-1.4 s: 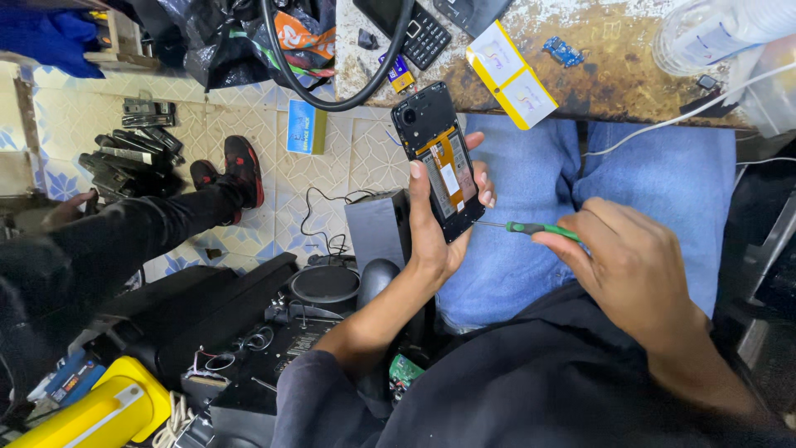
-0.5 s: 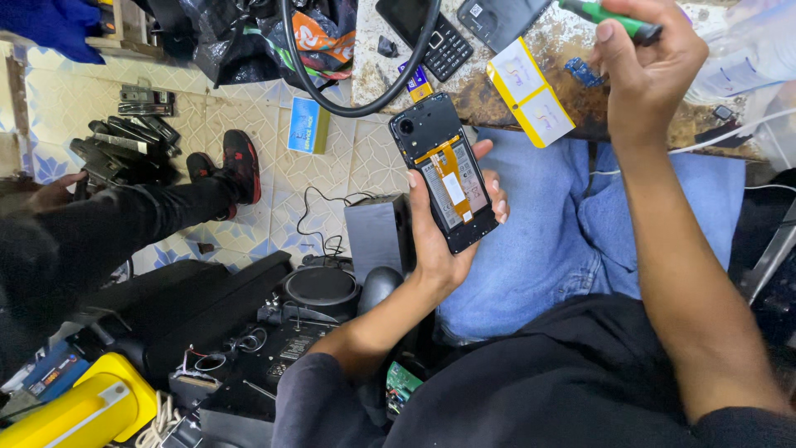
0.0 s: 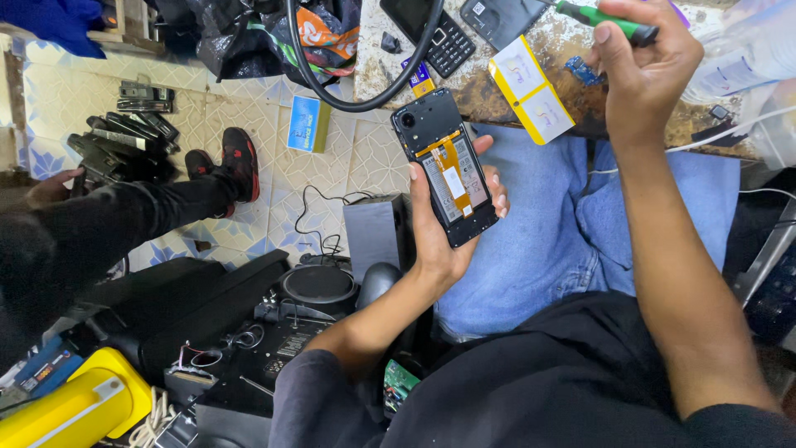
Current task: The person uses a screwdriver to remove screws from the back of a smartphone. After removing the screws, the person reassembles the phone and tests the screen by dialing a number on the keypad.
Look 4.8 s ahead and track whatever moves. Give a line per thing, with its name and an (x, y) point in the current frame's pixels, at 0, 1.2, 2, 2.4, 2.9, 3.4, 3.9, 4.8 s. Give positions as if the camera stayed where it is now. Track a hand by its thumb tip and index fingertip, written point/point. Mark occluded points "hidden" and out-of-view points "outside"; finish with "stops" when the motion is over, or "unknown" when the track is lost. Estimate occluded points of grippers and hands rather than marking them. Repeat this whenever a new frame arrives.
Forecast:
green and black screwdriver: (591, 16) (555, 261) (556, 262) (559, 261) (555, 251) (553, 252) (555, 253) (561, 262)
right hand: (603, 18)/(603, 11) (578, 276)/(584, 265) (578, 274)/(585, 264) (584, 273)/(590, 259) (580, 259)/(582, 247) (578, 260)/(581, 248) (582, 259)/(585, 249) (585, 269)/(592, 260)

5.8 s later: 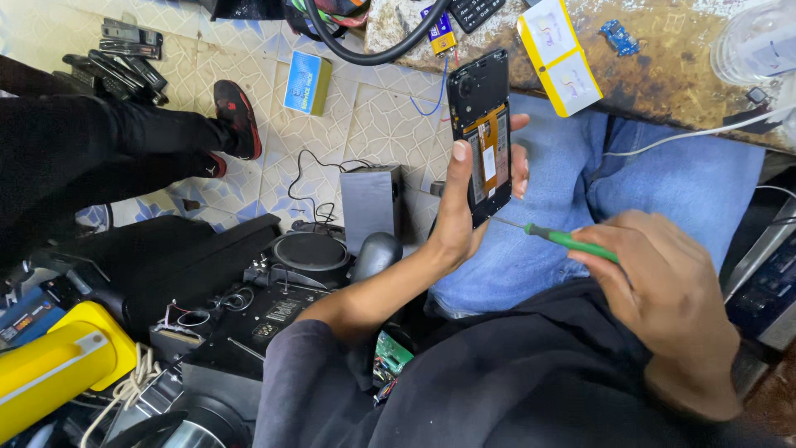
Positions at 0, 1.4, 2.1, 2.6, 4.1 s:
green and black screwdriver: (566, 240) (565, 235) (565, 231) (567, 228) outside
left hand: (459, 144)/(527, 120) (456, 137)/(522, 119) (455, 135)/(520, 119) (456, 132)/(521, 119) (438, 123)/(528, 112)
right hand: (575, 257)/(581, 237) (554, 243)/(591, 247) (551, 243)/(577, 236) (550, 239)/(582, 236) outside

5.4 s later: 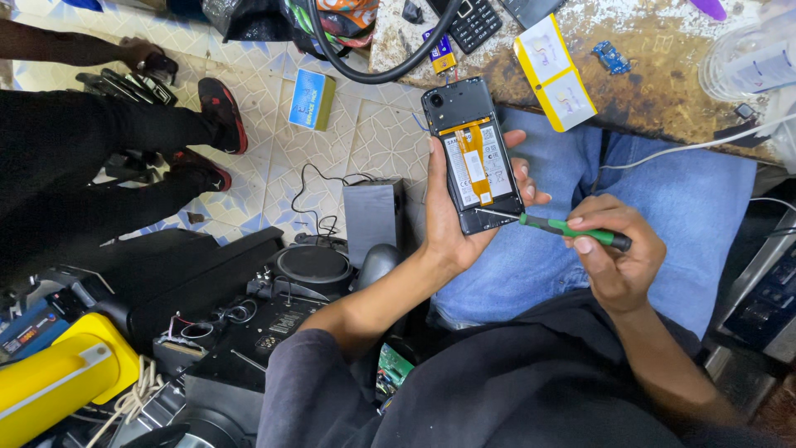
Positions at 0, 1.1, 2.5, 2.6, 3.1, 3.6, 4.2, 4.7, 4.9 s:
black smartphone: (473, 156) (474, 157) (485, 157) (485, 158) (490, 159) (501, 163) (503, 170) (474, 149) (477, 151)
green and black screwdriver: (555, 225) (551, 227) (606, 195) (610, 196) (620, 205) (631, 203) (636, 198) (592, 265) (562, 267)
left hand: (434, 140)/(521, 137) (433, 140)/(523, 137) (471, 156)/(548, 130) (472, 156)/(548, 130) (485, 169)/(557, 134) (502, 181)/(565, 142) (494, 195)/(566, 135) (443, 164)/(522, 112) (448, 167)/(527, 115)
right hand: (580, 236)/(578, 228) (573, 238)/(569, 235) (624, 215)/(617, 211) (628, 218)/(623, 212) (640, 226)/(639, 215) (658, 223)/(654, 211) (662, 213)/(661, 203) (619, 283)/(618, 271) (584, 282)/(585, 271)

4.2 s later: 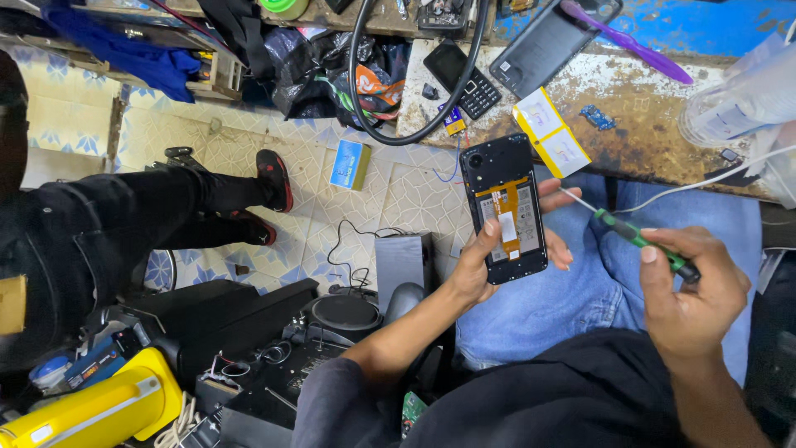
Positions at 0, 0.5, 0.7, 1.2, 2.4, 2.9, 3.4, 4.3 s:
black smartphone: (504, 209) (480, 194) (482, 195) (485, 195) (489, 183) (482, 184) (480, 189) (484, 193)
green and black screwdriver: (628, 233) (590, 291) (562, 291) (562, 285) (559, 275) (551, 268) (546, 264) (561, 265)
left hand: (494, 227)/(557, 181) (453, 205)/(519, 164) (456, 207)/(524, 166) (463, 208)/(527, 170) (482, 215)/(509, 175) (474, 205)/(499, 171) (466, 206)/(505, 171) (472, 206)/(514, 172)
right hand: (653, 245)/(652, 236) (618, 307)/(617, 297) (585, 306)/(586, 297) (586, 300)/(586, 293) (586, 275)/(596, 287) (575, 274)/(582, 266) (562, 275)/(574, 259) (566, 282)/(574, 262)

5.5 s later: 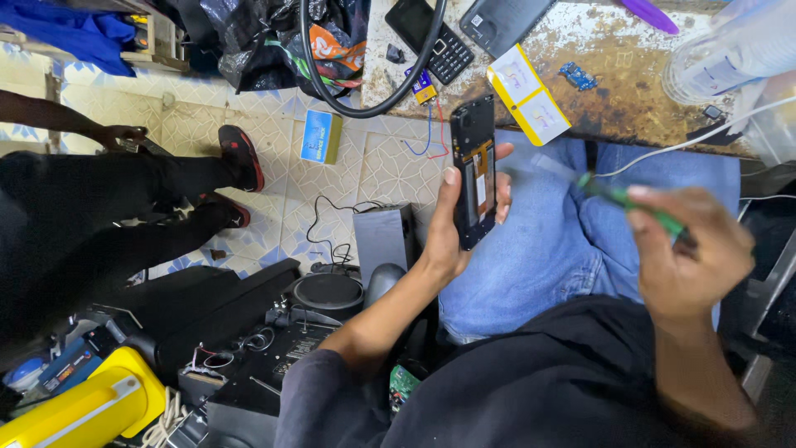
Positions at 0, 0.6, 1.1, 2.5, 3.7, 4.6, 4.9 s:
black smartphone: (474, 171) (507, 178) (514, 184) (509, 159) (525, 161) (529, 170) (529, 171)
green and black screwdriver: (616, 198) (632, 54) stops
left hand: (452, 170)/(510, 148) (532, 212)/(495, 140) (541, 225)/(483, 144) (481, 185)/(468, 136) (479, 182)/(483, 143) (489, 183)/(495, 149) (490, 186)/(496, 151)
right hand: (636, 204)/(637, 194) (605, 108)/(599, 97) (550, 180)/(544, 180) (512, 204)/(536, 135) (527, 190)/(526, 150) (524, 196)/(531, 141) (556, 169)/(538, 138)

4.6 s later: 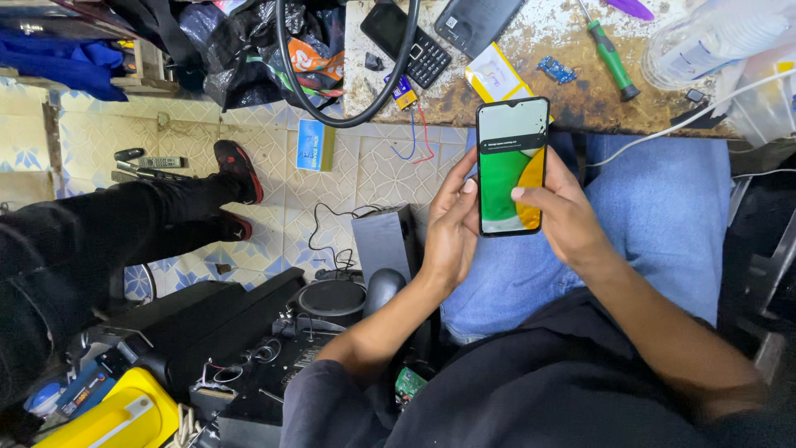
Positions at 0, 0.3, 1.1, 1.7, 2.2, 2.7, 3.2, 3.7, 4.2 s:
black smartphone: (511, 167) (512, 168) (514, 168) (495, 156) (495, 156) (493, 155) (482, 151) (493, 157) (488, 156)
left hand: (472, 183)/(476, 148) (474, 185)/(478, 149) (473, 182)/(491, 150) (461, 178)/(469, 145) (460, 180)/(469, 145) (457, 177)/(467, 142) (448, 173)/(458, 134) (459, 177)/(471, 136) (454, 177)/(466, 138)
right hand: (507, 193)/(511, 137) (536, 164)/(518, 134) (538, 166)/(514, 132) (502, 213)/(507, 131) (503, 215)/(507, 135) (513, 190)/(522, 121) (523, 201)/(542, 131) (480, 220)/(475, 158) (506, 206)/(500, 147)

